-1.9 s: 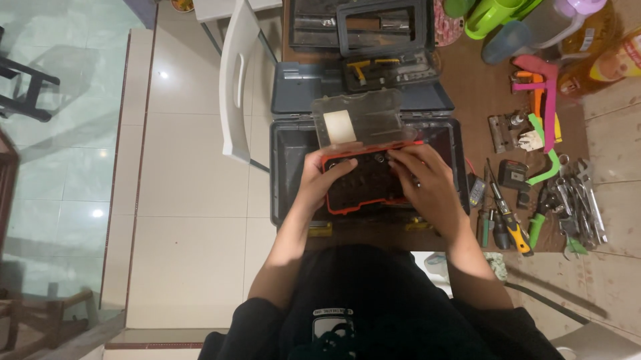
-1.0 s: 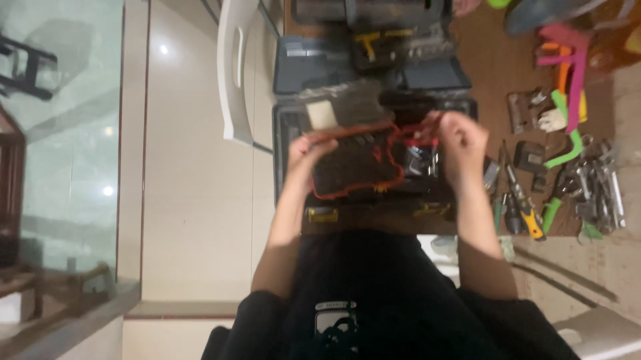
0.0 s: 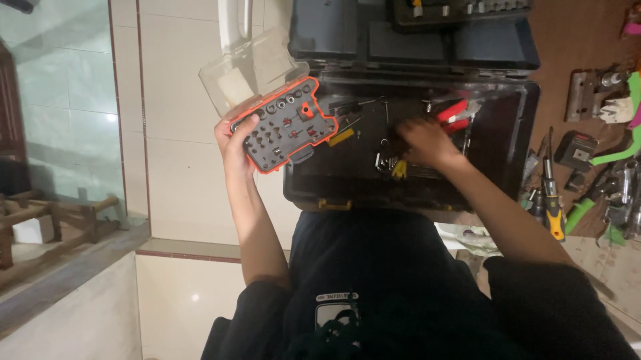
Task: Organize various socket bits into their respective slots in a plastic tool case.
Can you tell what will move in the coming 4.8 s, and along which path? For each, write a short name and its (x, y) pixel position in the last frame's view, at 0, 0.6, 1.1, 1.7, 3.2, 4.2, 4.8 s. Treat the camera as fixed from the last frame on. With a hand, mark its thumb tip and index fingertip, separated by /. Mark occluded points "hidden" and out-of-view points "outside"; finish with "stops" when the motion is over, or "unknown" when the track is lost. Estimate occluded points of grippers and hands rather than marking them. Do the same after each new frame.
orange socket case with clear lid: (280, 122) (309, 129) (334, 137) (352, 91) (400, 89) (433, 158) (442, 163)
small chrome socket: (290, 99) (311, 109) (340, 117) (359, 68) (411, 69) (450, 135) (461, 141)
chrome socket: hidden hidden (443, 141) (490, 50) (490, 75) (533, 155) (539, 175)
left hand: (258, 118)/(254, 104) (287, 119)/(283, 104) (314, 122)/(312, 107) (331, 73)/(326, 60) (379, 57)/(364, 54) (411, 108)/(416, 101) (421, 113)/(425, 108)
right hand: (407, 155)/(401, 131) (409, 134)/(404, 126) (446, 143)/(439, 130) (486, 53)/(495, 37) (481, 90)/(501, 50) (535, 163)/(552, 144) (537, 184)/(553, 161)

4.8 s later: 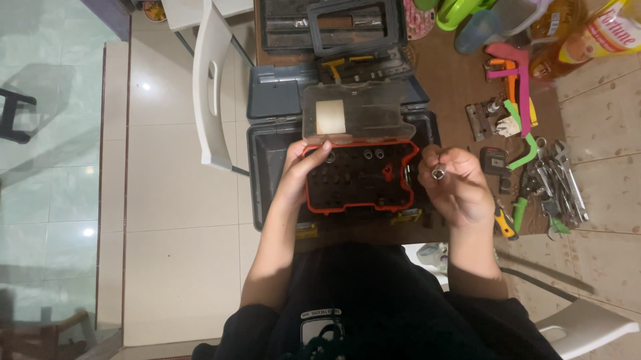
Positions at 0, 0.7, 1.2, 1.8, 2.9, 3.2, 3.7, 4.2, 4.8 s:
orange socket case with clear lid: (361, 173) (364, 168) (366, 170) (360, 166) (289, 170) (269, 169) (285, 168) (333, 173) (348, 181)
small chrome socket: (368, 154) hidden hidden hidden hidden (272, 153) (285, 153) (334, 156) hidden
chrome socket: (439, 173) (368, 150) (371, 154) (358, 146) (280, 155) (265, 157) (278, 157) (324, 160) hidden
chrome socket: hidden hidden hidden hidden hidden hidden (355, 176) (403, 181) (348, 169)
left hand: (333, 139)/(338, 138) (338, 132)/(342, 129) (343, 135)/(350, 132) (338, 133)/(335, 134) (284, 167)/(271, 155) (261, 168)/(247, 161) (278, 166)/(266, 155) (292, 139)/(295, 148) (312, 142)/(329, 152)
right hand: (440, 180)/(443, 161) (369, 156)/(375, 131) (369, 158)/(370, 129) (358, 156)/(359, 132) (410, 175)/(409, 169) (379, 175)/(376, 172) (359, 177)/(351, 170) (406, 186)/(401, 169) (345, 178)/(351, 163)

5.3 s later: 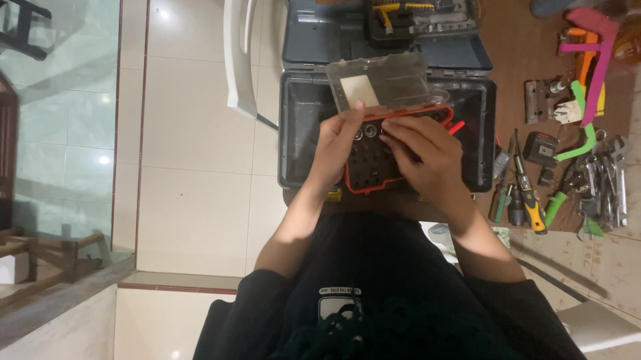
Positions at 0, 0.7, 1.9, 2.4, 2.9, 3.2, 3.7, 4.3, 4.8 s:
orange socket case with clear lid: (394, 146) (369, 136) (293, 103) (296, 107) (326, 99) (338, 82) (347, 67) (348, 67) (347, 83)
small chrome socket: hidden (376, 115) (294, 80) (298, 85) (326, 81) (344, 65) (354, 53) (355, 52) (352, 66)
chrome socket: hidden (366, 119) (287, 86) (290, 90) (317, 86) (335, 69) (345, 56) (347, 55) (344, 70)
chrome socket: (384, 129) (355, 121) (278, 92) (282, 97) hidden hidden hidden hidden hidden
chrome socket: hidden hidden hidden (356, 135) (435, 66) (420, 60) (421, 66) (421, 74) (443, 40)
left hand: (363, 98)/(382, 108) (351, 115)/(351, 107) (270, 93)/(268, 85) (273, 97)/(269, 90) (308, 85)/(301, 77) (329, 67)/(323, 59) (340, 52)/(333, 44) (342, 52)/(336, 44) (336, 69)/(333, 60)
right hand: (380, 131)/(381, 125) (554, 95)/(547, 84) (360, 161)/(357, 153) (358, 144)/(354, 138) (435, 74)/(437, 61) (418, 65)/(416, 56) (421, 83)/(414, 74) (420, 86)/(418, 81) (458, 67)/(456, 62)

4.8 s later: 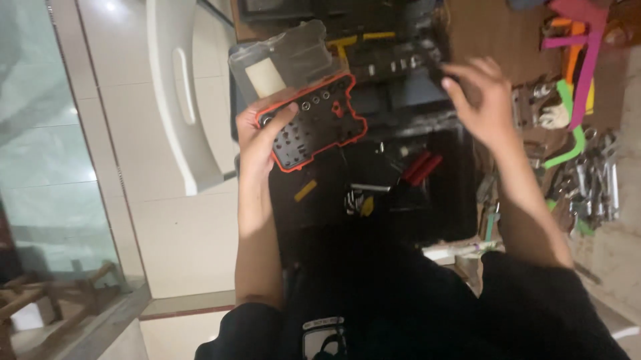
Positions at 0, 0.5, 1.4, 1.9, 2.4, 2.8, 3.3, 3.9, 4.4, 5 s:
orange socket case with clear lid: (312, 121) (288, 170) (310, 172) (329, 175) (342, 183) (358, 215) (371, 217) (373, 210) (375, 193) (376, 194)
small chrome socket: (316, 99) (288, 150) (315, 152) (334, 154) (348, 162) (367, 193) hidden hidden hidden (389, 168)
chrome socket: (306, 105) (280, 156) (304, 157) (322, 158) (335, 165) (354, 197) (364, 195) (377, 192) (375, 181) (373, 169)
chrome socket: hidden hidden hidden hidden hidden (339, 199) (348, 196) (360, 193) (364, 172) (358, 170)
chrome socket: hidden hidden hidden (427, 179) (431, 201) (410, 200) (349, 220) (402, 207) (398, 199) (419, 183)
left hand: (296, 108)/(291, 94) (271, 160)/(263, 147) (293, 160)/(287, 146) (312, 160)/(306, 142) (314, 157)/(315, 143) (283, 174)/(326, 175) (312, 179)/(336, 165) (359, 191)/(354, 168) (338, 156)/(347, 157) (340, 162)/(335, 145)
right hand: (445, 79)/(443, 70) (383, 124)/(396, 123) (378, 158)/(372, 151) (424, 192)/(425, 167) (425, 208)/(432, 187) (408, 205)/(415, 196) (342, 222)/(346, 213) (394, 211)/(416, 204) (397, 203)/(391, 182) (397, 187)/(395, 160)

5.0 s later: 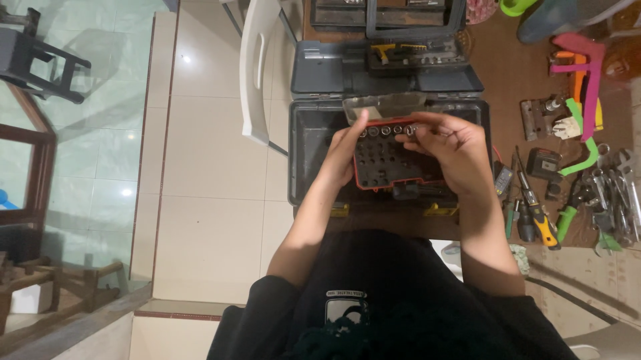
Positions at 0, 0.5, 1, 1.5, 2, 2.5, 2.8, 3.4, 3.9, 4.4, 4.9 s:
orange socket case with clear lid: (399, 152) (399, 156) (399, 153) (393, 152) (399, 159) (399, 161) (399, 160) (411, 172) (400, 151) (396, 151) (393, 149)
chrome socket: (386, 131) (390, 137) (389, 138) (388, 139) (387, 140) (388, 141) (390, 141) (397, 158) (392, 131) (384, 132) (381, 130)
chrome socket: (433, 131) (417, 136) (395, 133) (406, 151) (404, 180) (405, 183) (405, 183) (409, 200) (405, 172) (387, 170) (428, 148)
left hand: (375, 107)/(368, 121) (386, 129)/(382, 129) (385, 131)/(382, 124) (376, 127)/(375, 124) (380, 122)/(381, 131) (382, 129)/(387, 125) (381, 129)/(386, 121) (393, 150)/(401, 129) (384, 119)/(384, 113) (387, 137)/(379, 125) (383, 133)/(376, 123)
right hand: (416, 132)/(415, 115) (403, 142)/(406, 125) (399, 136)/(400, 127) (403, 160)/(407, 147) (391, 140)/(388, 134) (392, 139)/(390, 143) (389, 141)/(389, 141) (393, 163)/(396, 157) (394, 135)/(398, 126) (384, 174)/(398, 160) (432, 151)/(424, 136)

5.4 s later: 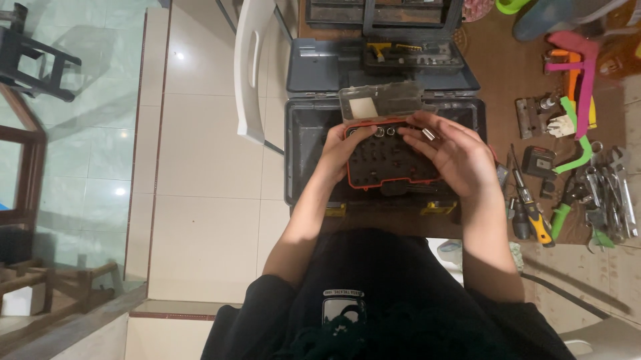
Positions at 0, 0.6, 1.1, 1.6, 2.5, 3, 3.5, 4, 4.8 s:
orange socket case with clear lid: (392, 150) (393, 152) (389, 151) (393, 152) (395, 161) stops
small chrome socket: hidden hidden (399, 130) hidden hidden hidden (410, 143) hidden hidden
chrome socket: (392, 131) (394, 134) (391, 164) (383, 169) (383, 182) (385, 182) (385, 183) (387, 183) (394, 181)
chrome socket: (380, 132) (382, 133) (378, 133) (381, 134) (384, 141) (387, 142) stops
chrome socket: (429, 134) hidden hidden (415, 140) (396, 146) (402, 143) (433, 139) (405, 140) hidden
left hand: (378, 124)/(373, 122) (387, 134)/(379, 126) (380, 133)/(373, 124) (382, 135)/(374, 126) (392, 145)/(383, 129) (395, 146)/(390, 126) stops
right hand: (441, 125)/(419, 114) (390, 141)/(391, 130) (392, 174)/(394, 163) (402, 153)/(409, 131) (392, 149)/(399, 130) (394, 147)/(409, 131) (430, 153)/(438, 123) (404, 142)/(402, 130) (401, 142)/(396, 142)

